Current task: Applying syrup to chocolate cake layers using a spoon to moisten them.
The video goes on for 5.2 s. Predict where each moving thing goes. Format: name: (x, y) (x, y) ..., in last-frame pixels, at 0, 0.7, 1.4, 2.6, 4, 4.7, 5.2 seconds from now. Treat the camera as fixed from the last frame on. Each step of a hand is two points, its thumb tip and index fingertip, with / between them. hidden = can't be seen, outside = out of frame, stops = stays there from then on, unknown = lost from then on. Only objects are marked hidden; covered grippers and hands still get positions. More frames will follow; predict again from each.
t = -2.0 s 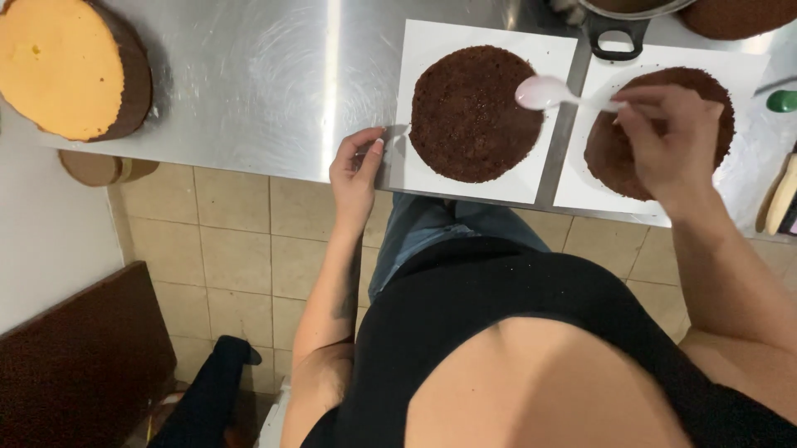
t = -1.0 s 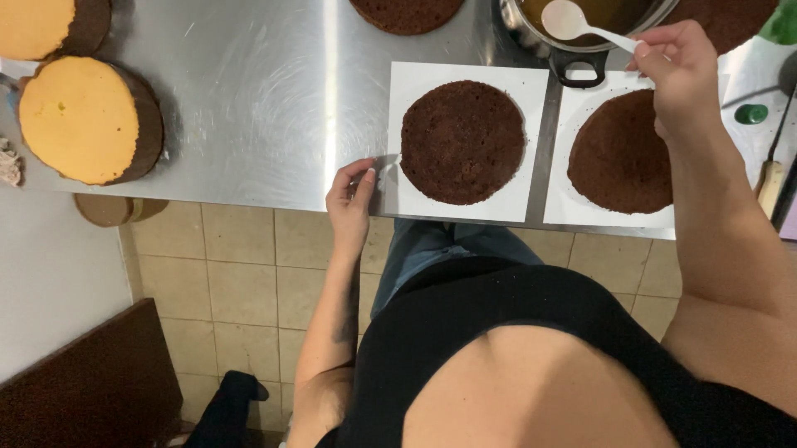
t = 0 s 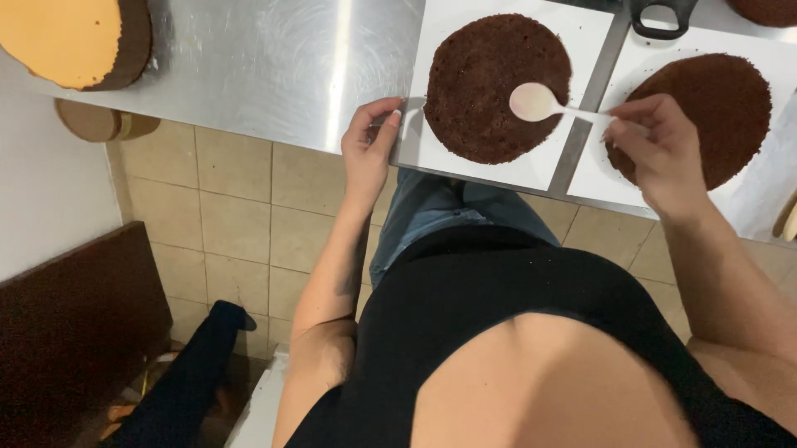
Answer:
white plastic spoon: (564, 109) (543, 141) (514, 120) (602, 92) outside outside (668, 11)
right hand: (619, 125)/(621, 112) (588, 152)/(590, 140) (556, 128)/(557, 113) (658, 105)/(653, 95) (745, 4)/outside (777, 12)/outside (737, 41)/(749, 26)

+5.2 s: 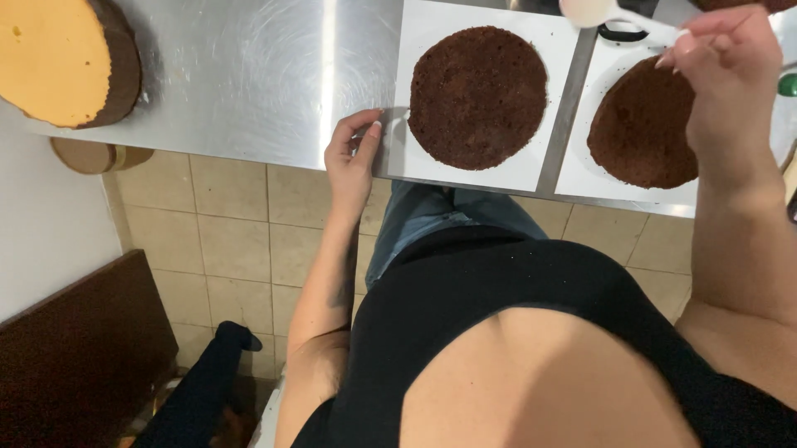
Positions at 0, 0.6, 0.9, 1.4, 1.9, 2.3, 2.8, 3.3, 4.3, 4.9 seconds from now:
white plastic spoon: (620, 16) (558, 106) (531, 100) (514, 105) (521, 84) (498, 61) outside hidden hidden (546, 130)
right hand: (688, 39)/(696, 25) (601, 117)/(607, 109) (575, 109)/(581, 97) (557, 111)/(560, 100) (560, 94)/(565, 80) (543, 65)/(535, 63) (707, 18)/outside outside (732, 10)/(712, 27) (592, 139)/(588, 129)

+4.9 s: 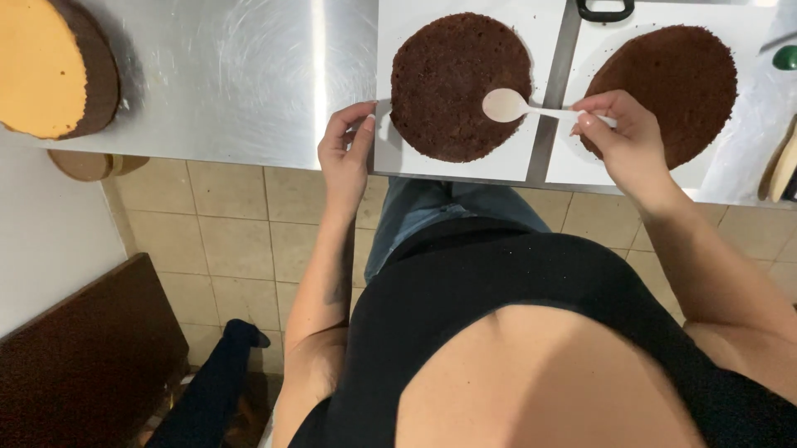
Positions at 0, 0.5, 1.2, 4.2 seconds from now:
white plastic spoon: (538, 111) (559, 83) (545, 137) hidden
left hand: (371, 124)/(372, 109) (370, 125)/(369, 110) (372, 126)/(372, 112) (437, 136)/(424, 99)
right hand: (585, 118)/(581, 107) (607, 96)/(604, 85) (589, 147)/(586, 137) unknown

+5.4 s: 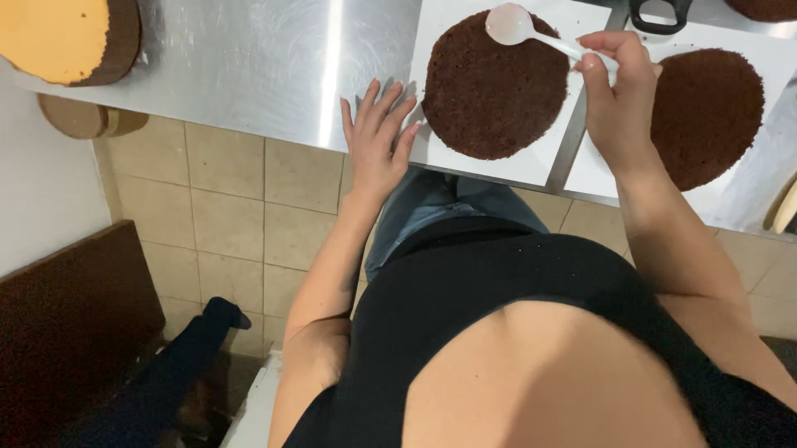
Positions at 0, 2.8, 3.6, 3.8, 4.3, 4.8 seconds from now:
white plastic spoon: (543, 39) hidden (557, 111) (549, 123) (520, 93) (518, 133)
right hand: (587, 59)/(585, 43) (753, 15)/(740, 1) (608, 125)/(603, 112) (597, 134)/(589, 123) (564, 103)/(556, 92) (563, 134)/(556, 124)

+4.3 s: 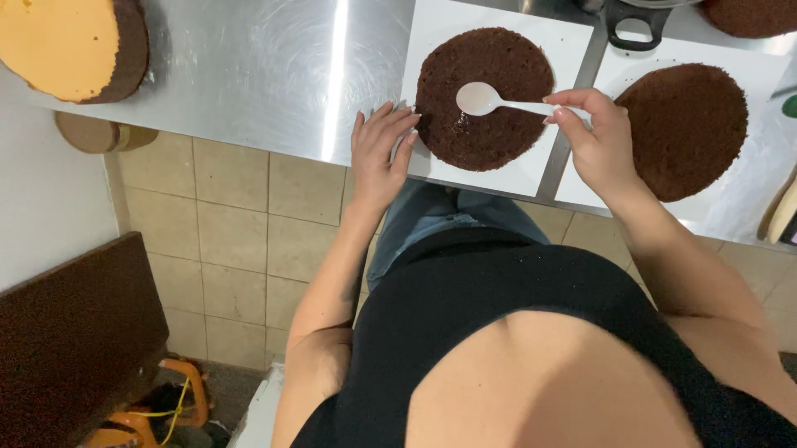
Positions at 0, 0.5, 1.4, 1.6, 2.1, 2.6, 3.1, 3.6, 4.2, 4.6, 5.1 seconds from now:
white plastic spoon: (511, 105) (511, 142) (499, 141) (504, 144) (572, 133) (588, 64) (569, 108) outside outside outside outside
left hand: (416, 131)/(420, 113) (415, 128)/(419, 110) (420, 134)/(422, 118) (418, 132)/(423, 116) (420, 132)/(422, 117) (416, 132)/(418, 117) (420, 132)/(421, 116) (423, 128)/(426, 114) (419, 124)/(421, 110) (417, 124)/(420, 110) outside
right hand: (554, 113)/(545, 102) (554, 142)/(547, 134) (542, 145)/(537, 138) (548, 149)/(541, 140) (617, 140)/(610, 133) (642, 73)/(631, 70) (621, 111)/(610, 106) outside (690, 14)/(685, 1) (703, 18)/(705, 4) (768, 27)/(780, 13)

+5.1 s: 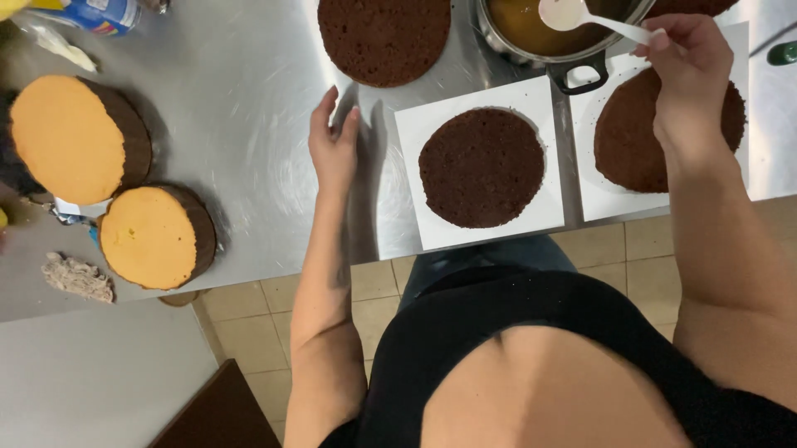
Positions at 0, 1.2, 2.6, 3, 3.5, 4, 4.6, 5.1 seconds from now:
white plastic spoon: (596, 20) (674, 12) (553, 26) outside outside (455, 26) (638, 15) (625, 27)
round chocolate cake layer: (384, 31) hidden outside stops
right hand: (655, 37)/(658, 25) (696, 16)/outside (583, 63)/(580, 41) (565, 28)/(567, 3) outside (488, 46)/(481, 22) (668, 37)/(668, 21) (652, 45)/(650, 27)

